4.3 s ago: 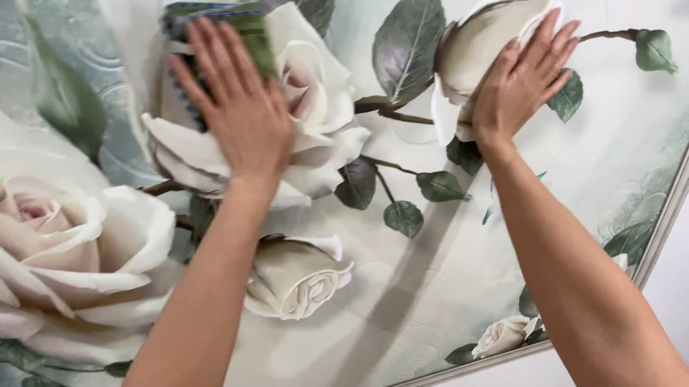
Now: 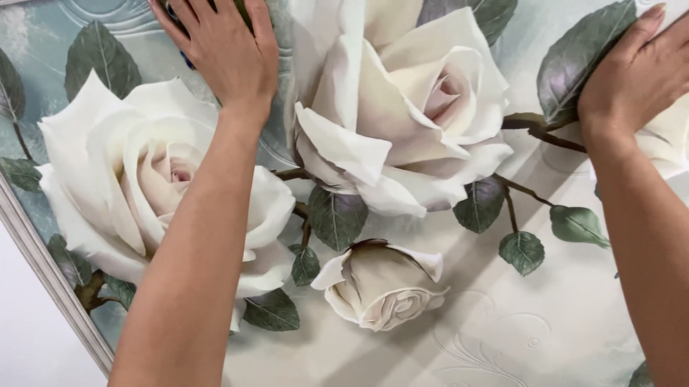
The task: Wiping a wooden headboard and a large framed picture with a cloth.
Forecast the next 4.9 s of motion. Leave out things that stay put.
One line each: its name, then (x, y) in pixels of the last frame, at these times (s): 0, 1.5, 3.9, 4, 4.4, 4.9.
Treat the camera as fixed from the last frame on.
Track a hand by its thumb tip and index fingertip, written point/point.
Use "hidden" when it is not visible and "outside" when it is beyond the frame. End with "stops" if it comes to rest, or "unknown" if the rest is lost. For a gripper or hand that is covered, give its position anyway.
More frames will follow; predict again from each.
green cloth with blue checked trim: (205, 13) (355, 62) (252, 110) (214, 112) (204, 98) (262, 79)
left hand: outside (378, 68)/(352, 22) (281, 119)/(258, 76) (239, 117)/(209, 75) (238, 104)/(202, 64) (308, 90)/(274, 49)

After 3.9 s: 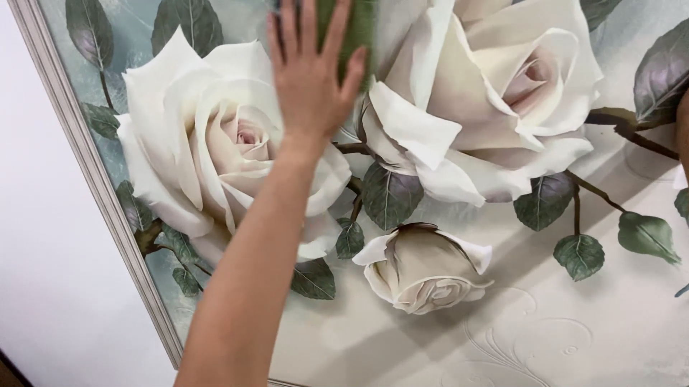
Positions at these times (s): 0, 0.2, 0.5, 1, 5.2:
green cloth with blue checked trim: (334, 32) (298, 32) (290, 15) outside (541, 146)
left hand: (361, 45)/outside (320, 40)/outside (321, 25)/outside (394, 14)/outside (562, 182)/(572, 132)

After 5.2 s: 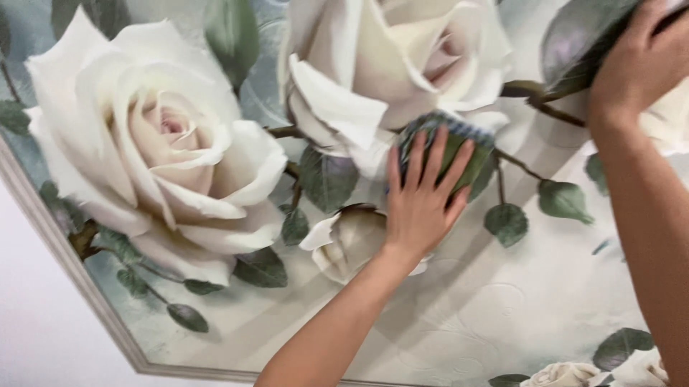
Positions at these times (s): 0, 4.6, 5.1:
green cloth with blue checked trim: (444, 156) hidden outside
left hand: (465, 188)/(466, 142) outside outside

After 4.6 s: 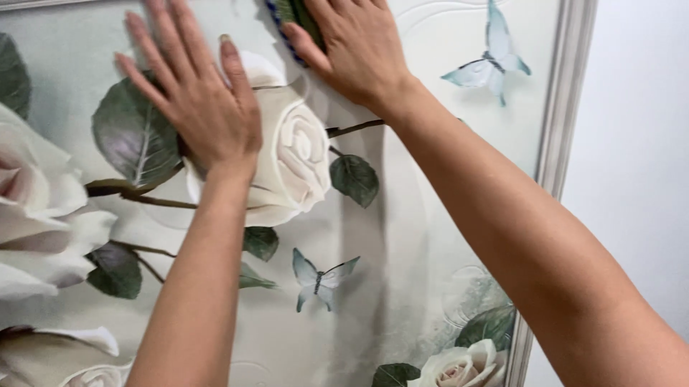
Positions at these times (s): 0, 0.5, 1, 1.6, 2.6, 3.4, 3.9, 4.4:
green cloth with blue checked trim: hidden (488, 11) (493, 40) (504, 186) hidden (457, 179) (432, 32) (421, 88)
left hand: (225, 46)/outside (208, 52)/(157, 7) (205, 63)/(158, 21) (201, 63)/(159, 20) (202, 56)/(149, 13) (187, 45)/(138, 8) (202, 51)/(147, 13) (202, 52)/(150, 14)

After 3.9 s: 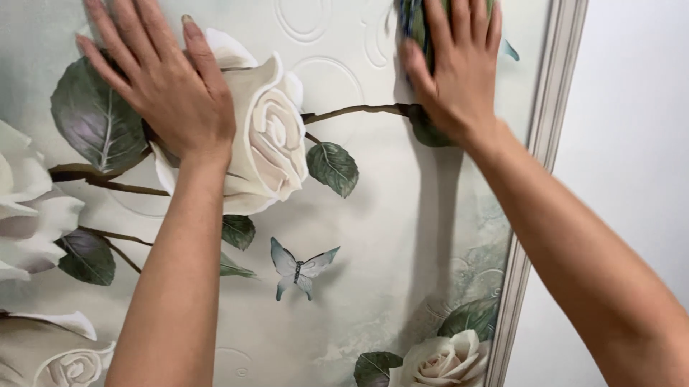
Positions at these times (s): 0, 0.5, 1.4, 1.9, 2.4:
green cloth with blue checked trim: (436, 22) (421, 80) (398, 169) hidden hidden
left hand: (190, 29)/outside (191, 30)/outside (190, 18)/outside (203, 9)/outside (198, 7)/outside
right hand: (410, 50)/outside outside/(419, 16) (369, 207)/(379, 159) unknown

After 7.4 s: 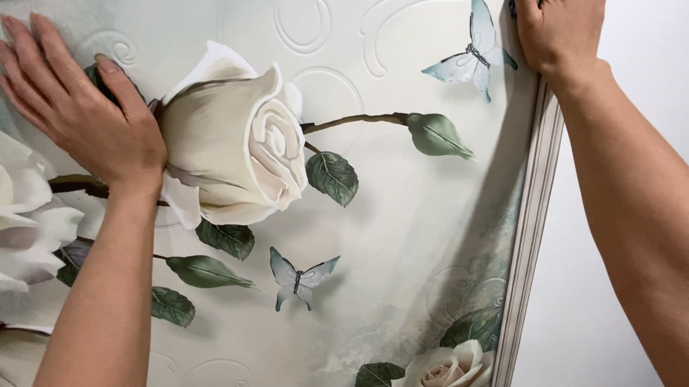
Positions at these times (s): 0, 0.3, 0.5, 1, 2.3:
green cloth with blue checked trim: (519, 6) (505, 2) outside (220, 7) (559, 42)
left hand: (107, 62)/(42, 19) (94, 55)/(14, 6) (90, 47)/outside (48, 26)/outside (73, 80)/(33, 36)

